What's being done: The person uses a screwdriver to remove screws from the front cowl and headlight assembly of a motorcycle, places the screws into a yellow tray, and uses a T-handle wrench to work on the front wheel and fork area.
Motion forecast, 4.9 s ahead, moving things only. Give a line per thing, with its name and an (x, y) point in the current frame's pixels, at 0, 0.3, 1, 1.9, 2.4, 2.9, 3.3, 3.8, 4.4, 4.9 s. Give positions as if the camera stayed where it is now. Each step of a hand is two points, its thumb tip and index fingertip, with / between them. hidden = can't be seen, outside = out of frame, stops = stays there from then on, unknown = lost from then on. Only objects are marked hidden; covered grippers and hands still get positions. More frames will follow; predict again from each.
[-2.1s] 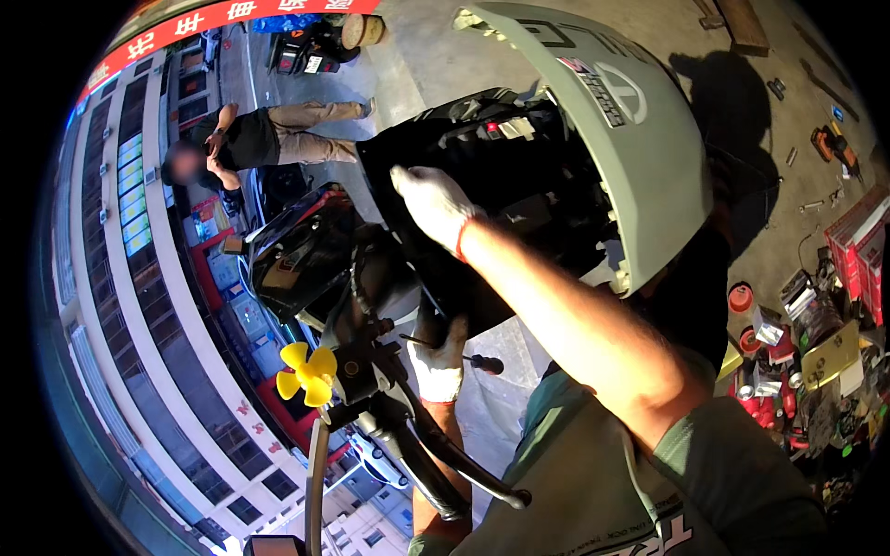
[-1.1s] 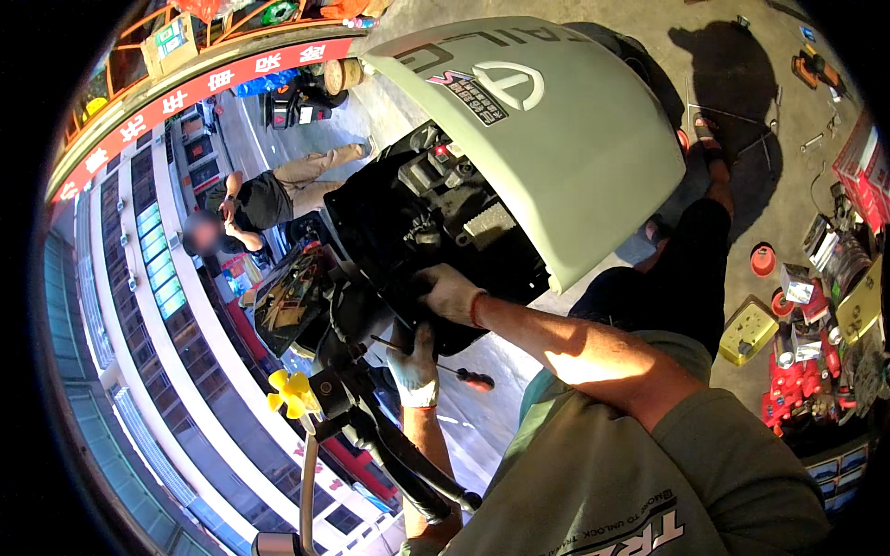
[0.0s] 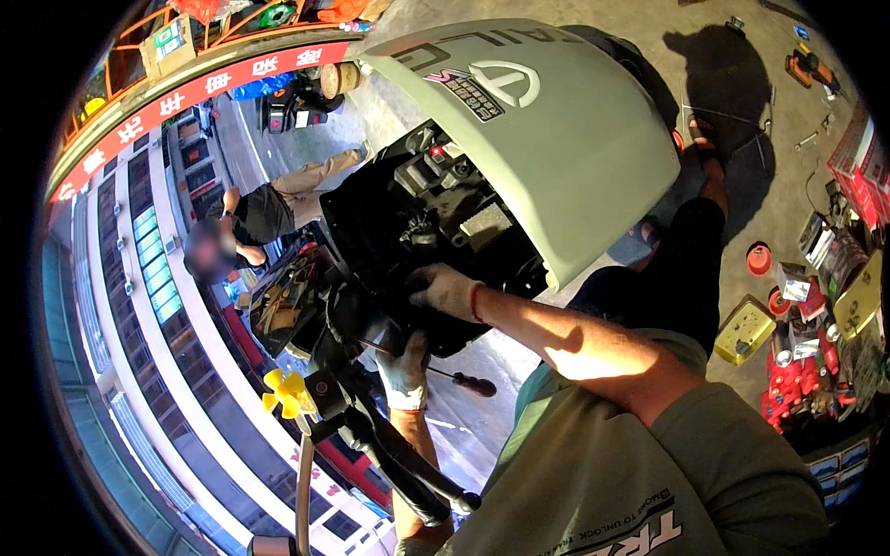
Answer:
long red-handled screwdriver: (435, 370) (436, 371) (441, 370) (445, 364) (437, 364) (443, 362) (456, 377) (475, 405) (570, 396) (556, 264)
left hand: (419, 332)/(407, 312) (421, 332)/(407, 315) (421, 329)/(408, 309) (416, 325)/(406, 303) (416, 325)/(407, 302) (419, 322)/(408, 300) (426, 339)/(419, 322) (424, 372)/(426, 360) (491, 412)/(495, 385) (526, 310)/(499, 287)
right hand: (411, 302)/(402, 293) (408, 306)/(401, 292) (415, 304)/(404, 283) (422, 305)/(408, 280) (418, 307)/(407, 283) (422, 304)/(407, 275) (440, 322)/(405, 298) (473, 336)/(460, 326) (609, 387)/(603, 358) (711, 241)/(652, 187)

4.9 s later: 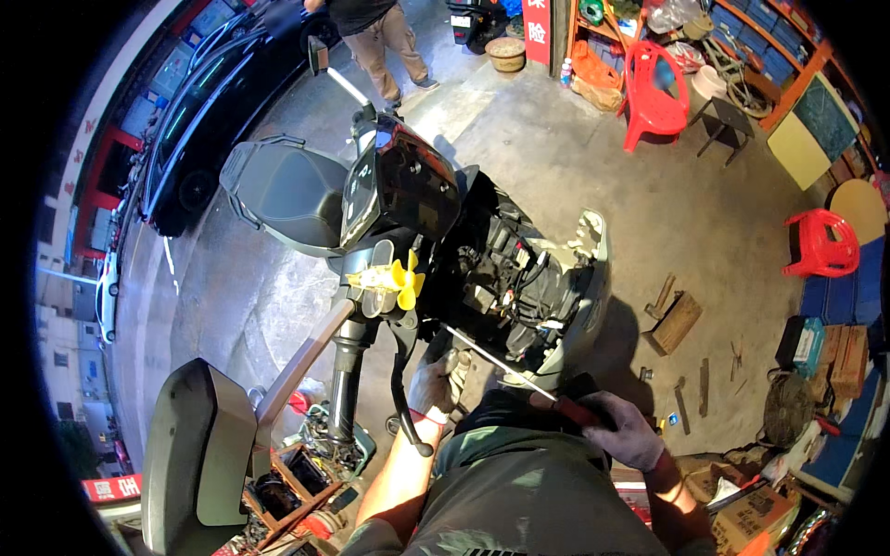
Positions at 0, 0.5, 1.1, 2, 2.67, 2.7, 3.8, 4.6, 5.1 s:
long red-handled screwdriver: (526, 381) (560, 310) (563, 293) (549, 318) (552, 313) (553, 314) (529, 313) stops
left hand: (452, 360)/(449, 331) (444, 325)/(436, 305) (447, 308)/(459, 305) (449, 292)/(456, 281) (448, 290)/(461, 281) (447, 290)/(461, 281) (435, 284)/(441, 270) (447, 286)/(444, 268) (444, 286)/(441, 266)
right hand: (586, 433)/(583, 404) (628, 358)/(615, 341) (632, 327)/(615, 320) (628, 352)/(616, 320) (632, 349)/(621, 316) (632, 349)/(621, 315) (595, 353)/(589, 324) (614, 330)/(595, 318) (615, 325)/(593, 327)

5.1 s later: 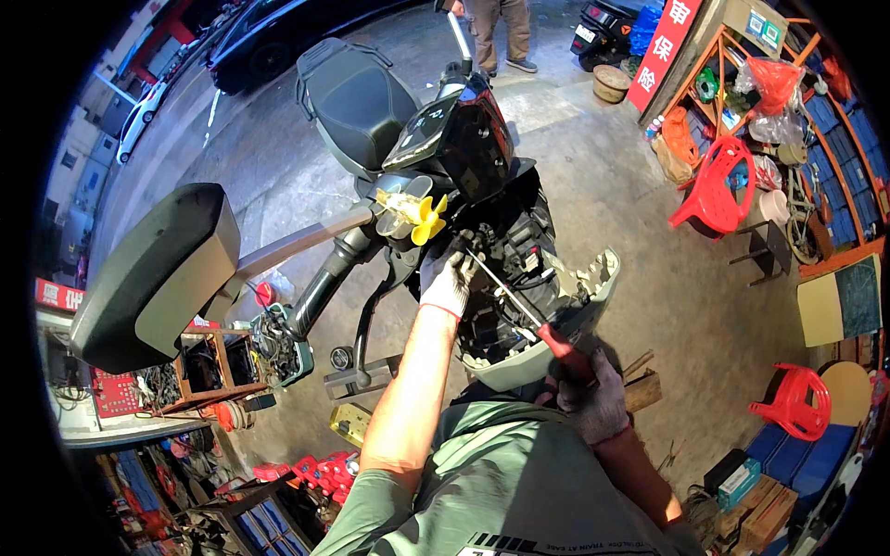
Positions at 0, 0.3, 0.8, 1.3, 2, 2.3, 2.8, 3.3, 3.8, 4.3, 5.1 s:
left hand: (455, 250)/(461, 232) (455, 246)/(460, 231) (444, 232)/(453, 223) (435, 214)/(446, 204) (435, 215)/(450, 206) (433, 215)/(448, 205) stops
right hand: (588, 360)/(567, 352) (581, 362)/(567, 352) (594, 353)/(575, 351) (598, 353)/(569, 353) (580, 360)/(570, 350) (581, 359)/(566, 352) (582, 361)/(564, 356) (584, 354)/(569, 351) (574, 368)/(563, 360) (579, 362)/(562, 361) (567, 366)/(550, 358)

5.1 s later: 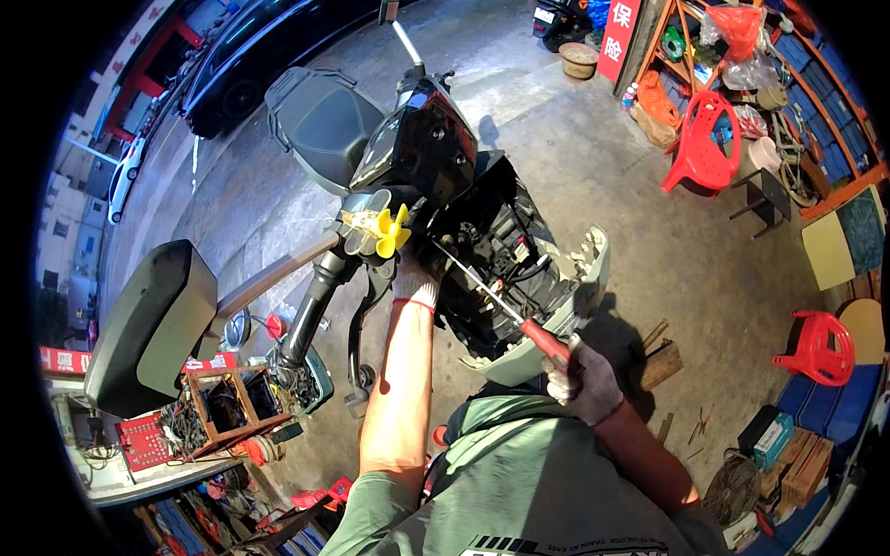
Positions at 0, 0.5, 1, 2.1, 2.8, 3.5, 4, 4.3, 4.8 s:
long red-handled screwdriver: (503, 303) (506, 300) (505, 299) (506, 299) (500, 303) (502, 298) (504, 299) (504, 301) (554, 274)
left hand: (413, 227)/(422, 212) (413, 227)/(421, 212) (411, 227)/(419, 213) (413, 225)/(425, 210) (406, 225)/(420, 212) (409, 223)/(423, 211) (413, 223)/(423, 212) (404, 224)/(423, 212) (506, 234)/(516, 226)
right hand: (568, 351)/(549, 346) (573, 335)/(552, 338) (563, 341)/(553, 331) (562, 345)/(551, 331) (543, 361)/(545, 323) (551, 346)/(546, 327) (547, 353)/(551, 321) (549, 350)/(541, 325) (590, 336)/(592, 313)

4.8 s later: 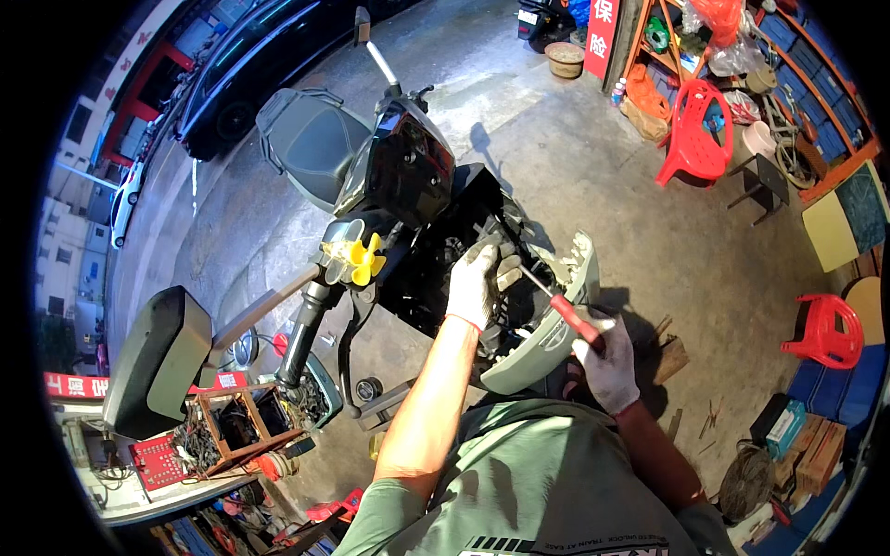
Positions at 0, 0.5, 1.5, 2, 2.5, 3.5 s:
left hand: (489, 248)/(500, 238) (490, 234)/(498, 234) (425, 215)/(443, 212) (420, 198)/(440, 198) (423, 197)/(436, 196) (421, 202)/(432, 198)
right hand: (578, 344)/(579, 320) (579, 341)/(582, 313) (581, 324)/(582, 300) (585, 316)/(586, 297) (600, 301)/(584, 299) (587, 306)/(575, 302)

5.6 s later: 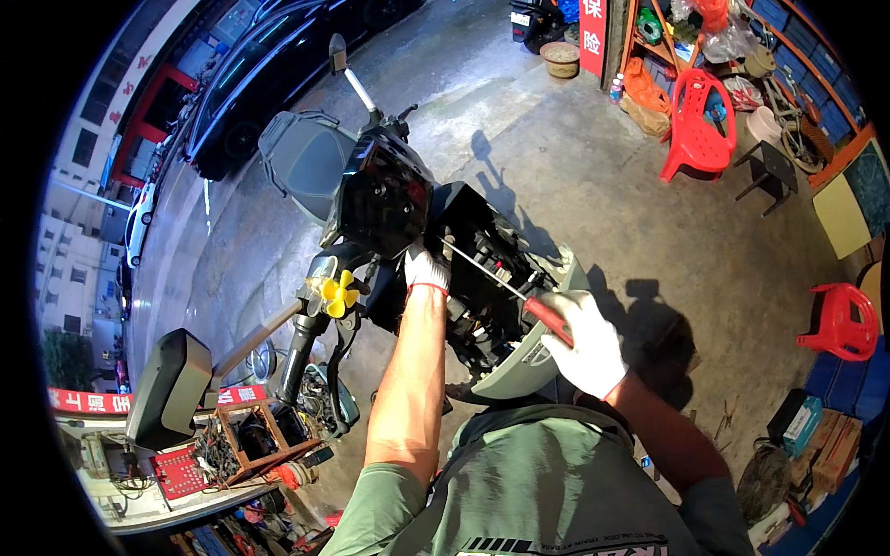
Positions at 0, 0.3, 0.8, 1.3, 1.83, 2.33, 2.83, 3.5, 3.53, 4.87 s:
long red-handled screwdriver: (508, 286) (506, 288) (508, 286) (511, 283) (510, 286) (508, 284) (512, 283) (641, 239) (635, 237) hidden
left hand: (414, 225)/(427, 223) (416, 224)/(428, 221) (414, 223)/(426, 222) (415, 223)/(424, 222) (417, 225)/(426, 221) (422, 226)/(431, 224) (427, 226)/(438, 223) (446, 388)/(446, 381) (452, 392)/(453, 386) (493, 395)/(503, 386)
right hand: (552, 328)/(554, 298) (548, 335)/(545, 309) (550, 332)/(548, 304) (560, 327)/(554, 294) (551, 330)/(546, 303) (557, 326)/(550, 295) (554, 328)/(553, 295) (630, 289)/(630, 287) (624, 284)/(624, 282) (608, 279)/(603, 282)

